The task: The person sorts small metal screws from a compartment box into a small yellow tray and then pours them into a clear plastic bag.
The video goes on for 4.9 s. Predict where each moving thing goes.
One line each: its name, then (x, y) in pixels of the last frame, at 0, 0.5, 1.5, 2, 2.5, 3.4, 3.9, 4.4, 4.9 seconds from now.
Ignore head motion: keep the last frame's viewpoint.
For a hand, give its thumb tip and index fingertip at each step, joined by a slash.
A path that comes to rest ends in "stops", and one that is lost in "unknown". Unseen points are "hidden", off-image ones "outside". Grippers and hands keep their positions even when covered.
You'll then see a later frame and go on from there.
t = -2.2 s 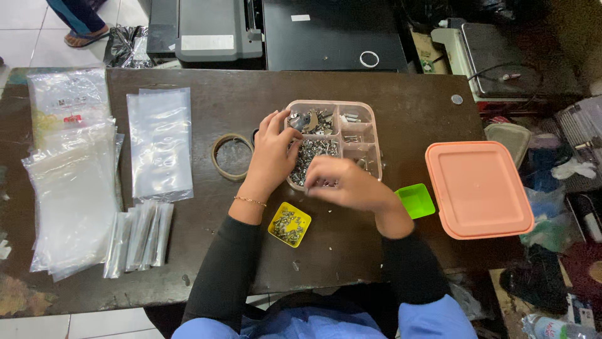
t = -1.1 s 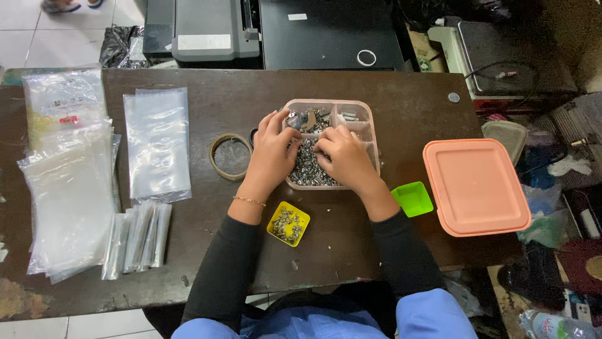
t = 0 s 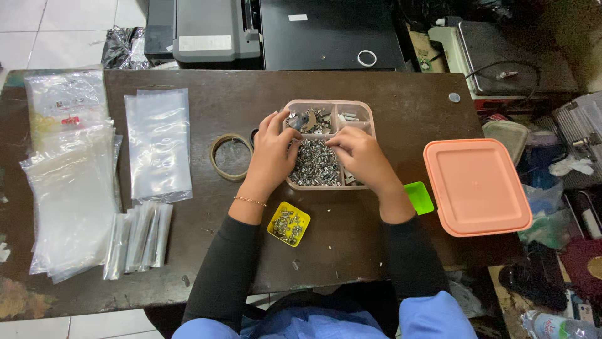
clear plastic bag: (72, 203) (72, 203) (72, 203) (72, 203) (72, 203) (72, 203) (72, 203) (72, 203) (56, 217)
left hand: (297, 144)/(297, 140) (297, 144)/(297, 141) (298, 145)/(297, 140) (297, 145)/(296, 140) (297, 146)/(296, 141) (291, 147)/(292, 141) (74, 263)/(78, 241) (77, 266)/(76, 252) outside/(6, 265)
right hand: (333, 149)/(327, 147) (327, 159)/(322, 156) (322, 162)/(326, 159) (322, 166)/(324, 161) (322, 165)/(322, 161) (292, 201)/(292, 202) (339, 250)/(335, 251) (343, 245)/(339, 246) (346, 237)/(342, 238)

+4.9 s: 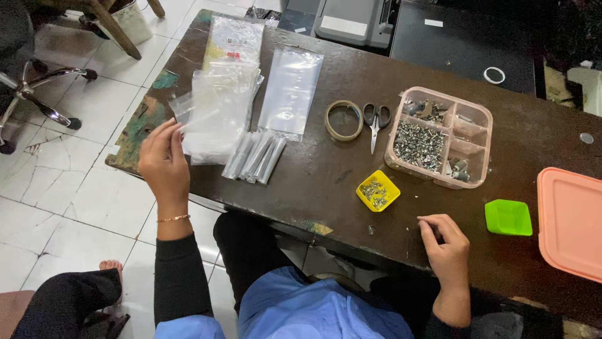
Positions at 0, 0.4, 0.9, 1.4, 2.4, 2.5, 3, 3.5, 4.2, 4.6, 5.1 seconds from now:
clear plastic bag: (213, 111) (337, 141) (369, 206) (370, 204) (358, 214) (360, 219) (352, 207) (353, 222) (336, 231) (328, 232) (317, 211)
left hand: (175, 131)/(181, 127) (325, 210)/(333, 198) (352, 249)/(366, 238) (352, 248)/(365, 243) (352, 270)/(369, 244) (352, 261)/(366, 245) (350, 256)/(357, 233) (342, 262)/(332, 228) (340, 265)/(352, 262) (333, 257)/(340, 256) (327, 229)/(327, 231)
right hand: (423, 223)/(418, 222) (374, 258)/(374, 226) (375, 252)/(382, 221) (379, 249)/(373, 240) (361, 254)/(360, 257) (356, 262)/(358, 259) (360, 260)/(360, 262) (379, 255)/(377, 246) (365, 265)/(361, 258) (355, 267)/(351, 261) (374, 209)/(416, 174)

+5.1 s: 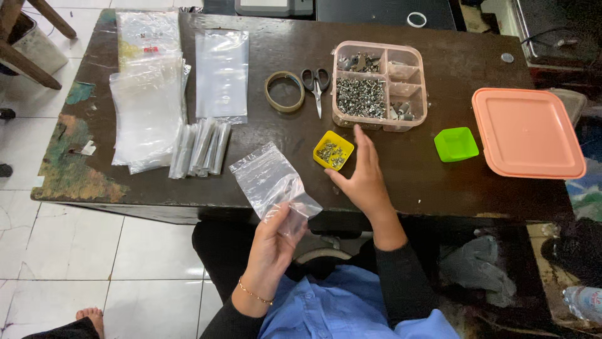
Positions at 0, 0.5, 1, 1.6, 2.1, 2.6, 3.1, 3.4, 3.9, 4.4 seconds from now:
small yellow tray: (333, 151) (345, 213) (340, 222) (353, 218) (357, 218) (353, 218) (346, 216) (361, 214) (403, 195) (421, 185)
clear plastic bag: (275, 188) (271, 176) (281, 183) (287, 198) (300, 201) (299, 201) (300, 200) (299, 201) (298, 201) (308, 199)
batch of small metal screws: (331, 153) (342, 218) (339, 226) (352, 221) (354, 219) (346, 219) (340, 220) (336, 220) stops
left hand: (289, 203)/(289, 205) (288, 191)/(289, 191) (299, 195)/(301, 195) (312, 209)/(317, 200) (327, 217)/(330, 198) (318, 215)/(334, 200) (319, 217)/(335, 202) (318, 217)/(334, 202) (327, 223)/(327, 201) (336, 232)/(335, 202)
right hand: (329, 171)/(359, 125) (344, 244)/(361, 183) (341, 243)/(351, 193) (348, 238)/(367, 194) (347, 237)/(365, 195) (346, 237)/(367, 196) (342, 237)/(360, 203) (359, 237)/(391, 196) (391, 212)/(431, 187) (372, 211)/(376, 191)

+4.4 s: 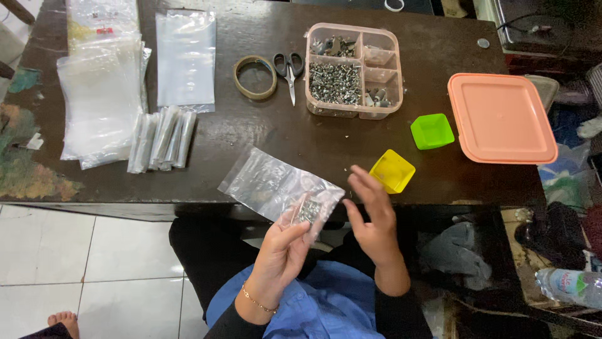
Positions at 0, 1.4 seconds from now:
clear plastic bag: (281, 190) (288, 149)
left hand: (310, 224)/(311, 193) (282, 174)/(256, 139)
right hand: (347, 201)/(350, 180) (311, 125)/(307, 124)

